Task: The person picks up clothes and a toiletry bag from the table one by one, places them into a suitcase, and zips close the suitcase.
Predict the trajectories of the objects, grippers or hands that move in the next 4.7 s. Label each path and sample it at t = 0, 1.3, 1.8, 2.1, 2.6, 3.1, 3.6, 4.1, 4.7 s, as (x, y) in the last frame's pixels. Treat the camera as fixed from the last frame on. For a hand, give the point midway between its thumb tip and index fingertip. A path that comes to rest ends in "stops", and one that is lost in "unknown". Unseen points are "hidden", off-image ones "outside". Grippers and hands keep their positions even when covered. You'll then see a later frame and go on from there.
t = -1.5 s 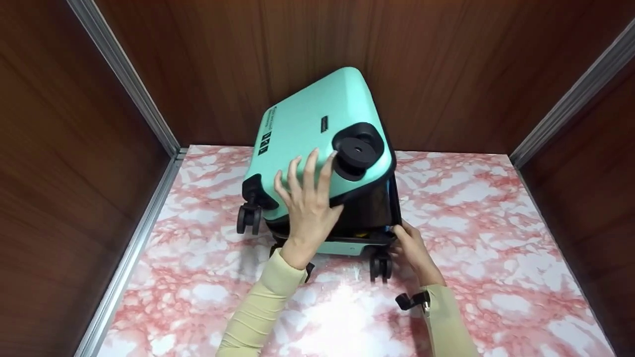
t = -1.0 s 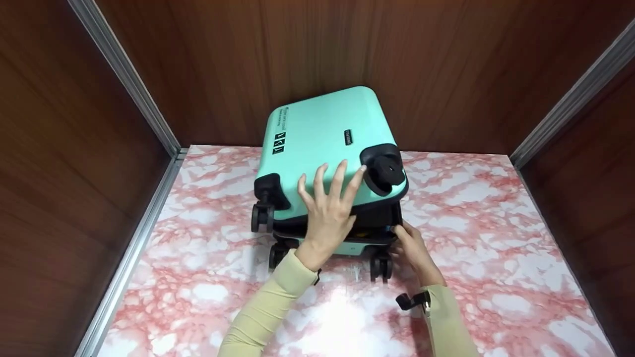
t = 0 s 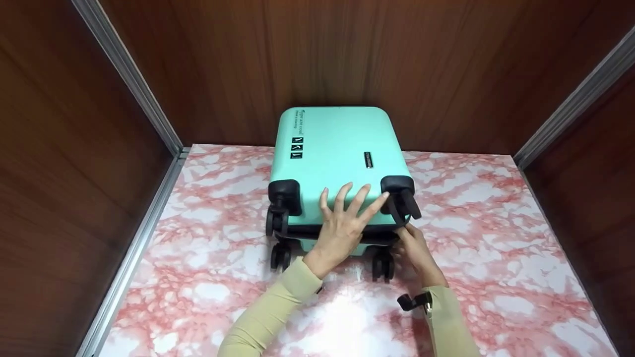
left hand: (377, 202) (375, 215) (371, 216) (380, 220) (357, 208) (279, 176) (259, 187) (274, 199) (271, 207)
right hand: (396, 223) (399, 229) (400, 232) (398, 234) (396, 230) (415, 202) (411, 189) stops

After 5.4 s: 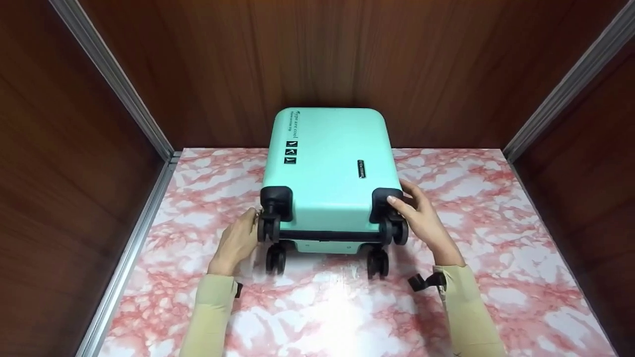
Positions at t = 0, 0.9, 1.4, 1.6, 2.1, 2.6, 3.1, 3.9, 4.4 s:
mint green hard-shell suitcase: (330, 178) (331, 178) (331, 179) (331, 179) (330, 179) (337, 174) (343, 172) stops
left hand: (266, 218) (262, 233) (264, 235) (270, 230) (268, 230) (279, 221) (285, 220) (289, 228) (300, 239)
right hand: (397, 185) (398, 185) (400, 184) (400, 184) (383, 198) (377, 199) (351, 198) (344, 196) (344, 196)

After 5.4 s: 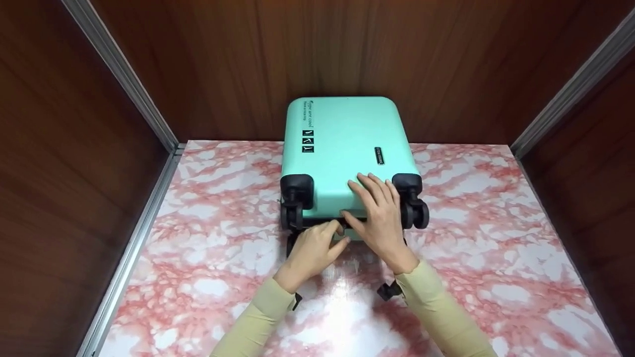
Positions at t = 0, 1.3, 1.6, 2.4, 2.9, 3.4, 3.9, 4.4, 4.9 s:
left hand: (350, 234) (292, 184) stops
right hand: (351, 194) (350, 236) (355, 234) (409, 234) (411, 235) (419, 235) (428, 225) (436, 196) (413, 156)

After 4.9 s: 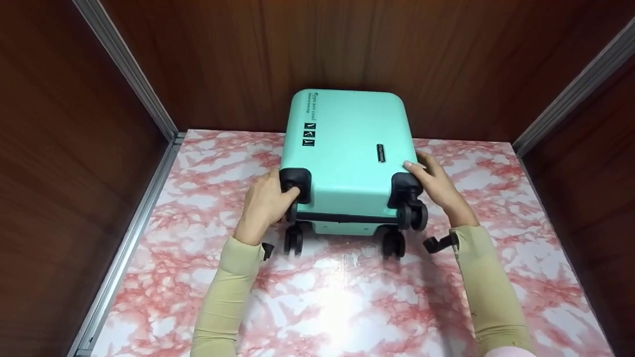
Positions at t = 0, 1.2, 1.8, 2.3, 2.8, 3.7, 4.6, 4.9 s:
mint green hard-shell suitcase: (349, 161) (364, 168) (364, 164) (365, 164) (365, 165) (365, 166) (372, 162) (374, 161)
left hand: (291, 174) (300, 166) (298, 148) (352, 192) (374, 208) (369, 203) (325, 176) (315, 167)
right hand: (416, 153) (424, 183) (412, 187) (428, 168) (447, 133) (447, 134) (455, 154) (453, 163)

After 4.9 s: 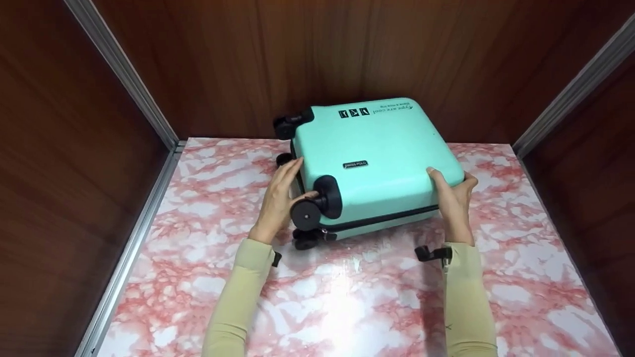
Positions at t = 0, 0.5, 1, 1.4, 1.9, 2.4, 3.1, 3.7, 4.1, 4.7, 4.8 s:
left hand: (315, 173) (300, 170) (323, 175) (329, 179) (326, 174) (323, 165) stops
right hand: (453, 166) (454, 166) (453, 166) (454, 164) (454, 170) (455, 172) (458, 169) (380, 205) (340, 218) (317, 221) (316, 221)

